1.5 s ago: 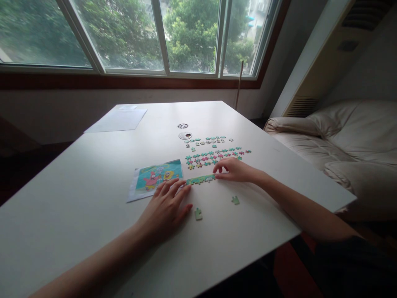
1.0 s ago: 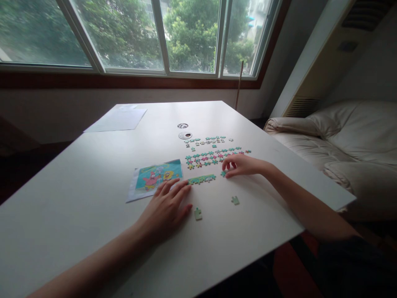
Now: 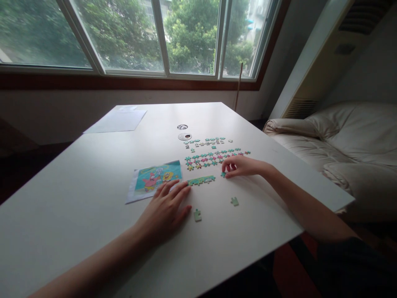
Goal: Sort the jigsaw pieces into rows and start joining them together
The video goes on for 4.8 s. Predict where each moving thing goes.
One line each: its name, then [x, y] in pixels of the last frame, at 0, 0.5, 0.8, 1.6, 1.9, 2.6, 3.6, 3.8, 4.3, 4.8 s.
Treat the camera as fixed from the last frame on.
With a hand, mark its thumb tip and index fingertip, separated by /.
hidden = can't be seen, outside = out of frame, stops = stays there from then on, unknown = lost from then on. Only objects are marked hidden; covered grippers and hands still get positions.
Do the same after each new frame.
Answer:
green jigsaw edge piece: [193, 151] [193, 151] [193, 151] [194, 150] [208, 164] [220, 162] [219, 163] [219, 164] [220, 168] [219, 174]
right hand: [227, 178]/[225, 174] [223, 166]/[222, 165] [205, 151]/[203, 151] [194, 152]/[193, 148] [211, 166]/[208, 165] [222, 164]/[219, 162] [221, 165]/[217, 164] [221, 165]/[218, 164] [221, 168]/[219, 166] [223, 171]/[221, 169]

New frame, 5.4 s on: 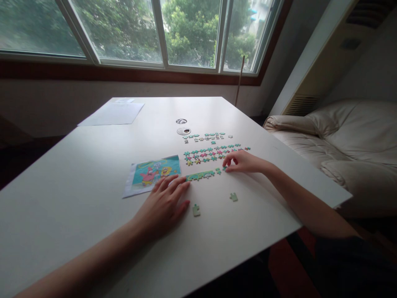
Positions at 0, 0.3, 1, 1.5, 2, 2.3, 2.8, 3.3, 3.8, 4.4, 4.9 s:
green jigsaw edge piece: [196, 176] [196, 176] [196, 176] [196, 177] [200, 178] [201, 181] [201, 181] [198, 185] [198, 187] [199, 187] [223, 167]
left hand: [186, 200]/[191, 185] [187, 200]/[191, 184] [189, 194]/[192, 179] [190, 194]/[193, 181] [190, 194]/[192, 180] [193, 198]/[200, 184] [193, 199]/[201, 186] [190, 195]/[195, 185] [188, 192]/[190, 184] [185, 190]/[188, 182] [184, 192]/[188, 183]
right hand: [228, 171]/[224, 168] [227, 170]/[224, 168] [202, 177]/[202, 172] [199, 181]/[197, 175] [206, 181]/[205, 174] [206, 185]/[206, 178] [207, 185]/[207, 178] [204, 185]/[204, 178] [202, 190]/[200, 183] [201, 193]/[199, 185] [226, 171]/[227, 166]

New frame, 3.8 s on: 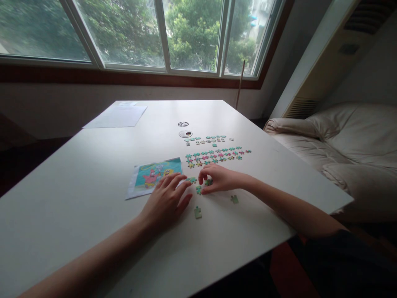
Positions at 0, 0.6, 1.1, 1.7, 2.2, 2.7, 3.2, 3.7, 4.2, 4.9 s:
green jigsaw edge piece: [218, 174] [218, 174] [218, 174] [218, 174] [219, 173] [198, 178] [196, 180] stops
green jigsaw edge piece: [199, 190] [200, 189] [224, 170] [225, 182] stops
left hand: [189, 194]/[191, 186] [187, 193]/[190, 184] [185, 194]/[189, 186] [185, 194]/[189, 186] [187, 195]/[192, 182] [189, 195]/[194, 185] [189, 195]/[193, 184] [187, 195]/[192, 185] [169, 186]/[158, 174] [168, 187]/[159, 175]
right hand: [203, 193]/[202, 186] [202, 195]/[200, 188] [227, 174]/[228, 170] [224, 172]/[224, 170] [222, 177]/[219, 172] [199, 179]/[199, 175] [197, 180]/[196, 178] [205, 175]/[204, 175] [221, 166]/[220, 166] [223, 165]/[222, 165]

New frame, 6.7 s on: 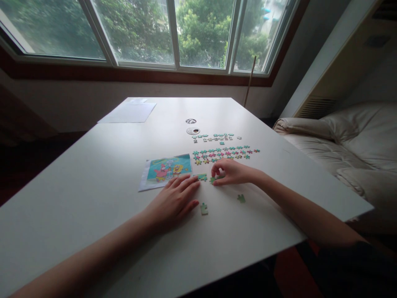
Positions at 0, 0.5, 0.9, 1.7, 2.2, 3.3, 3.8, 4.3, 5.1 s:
green jigsaw edge piece: [233, 180] [233, 180] [233, 180] [233, 180] [233, 180] [233, 180] [233, 180] [224, 175] [223, 175]
right hand: [215, 185]/[215, 179] [211, 179]/[212, 175] [211, 179]/[211, 175] [221, 182]/[221, 176] [216, 180]/[216, 174] [231, 170]/[232, 169] [234, 187]/[235, 179] [226, 179]/[225, 173] [227, 173]/[227, 171]

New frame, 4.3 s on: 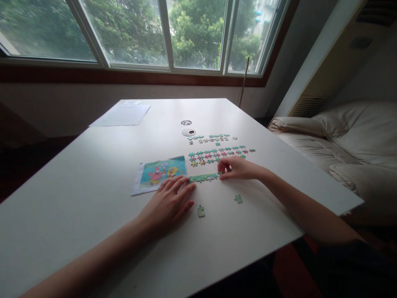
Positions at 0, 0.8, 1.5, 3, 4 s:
left hand: [191, 200]/[196, 187] [190, 200]/[195, 186] [189, 195]/[189, 181] stops
right hand: [222, 179]/[221, 173] [223, 173]/[223, 171] [231, 178]/[229, 172] [229, 179]/[227, 174] [227, 179]/[225, 174]

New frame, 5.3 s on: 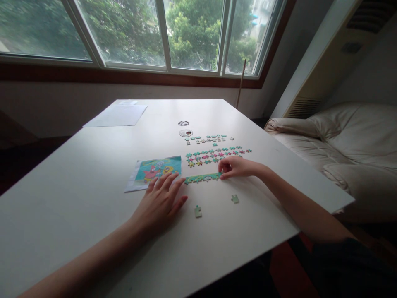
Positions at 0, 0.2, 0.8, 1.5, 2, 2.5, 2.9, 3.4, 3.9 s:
left hand: [184, 195]/[184, 181] [179, 184]/[178, 171] [177, 180]/[178, 171] [177, 181]/[178, 170] [177, 181]/[178, 170] [178, 182]/[180, 172] [183, 190]/[189, 183] stops
right hand: [223, 179]/[221, 174] [223, 180]/[221, 175] [222, 179]/[221, 173] [229, 179]/[228, 173] [229, 178]/[227, 173] [229, 178]/[227, 173] [220, 165]/[221, 165] [188, 141]/[189, 138] [185, 142]/[186, 138]

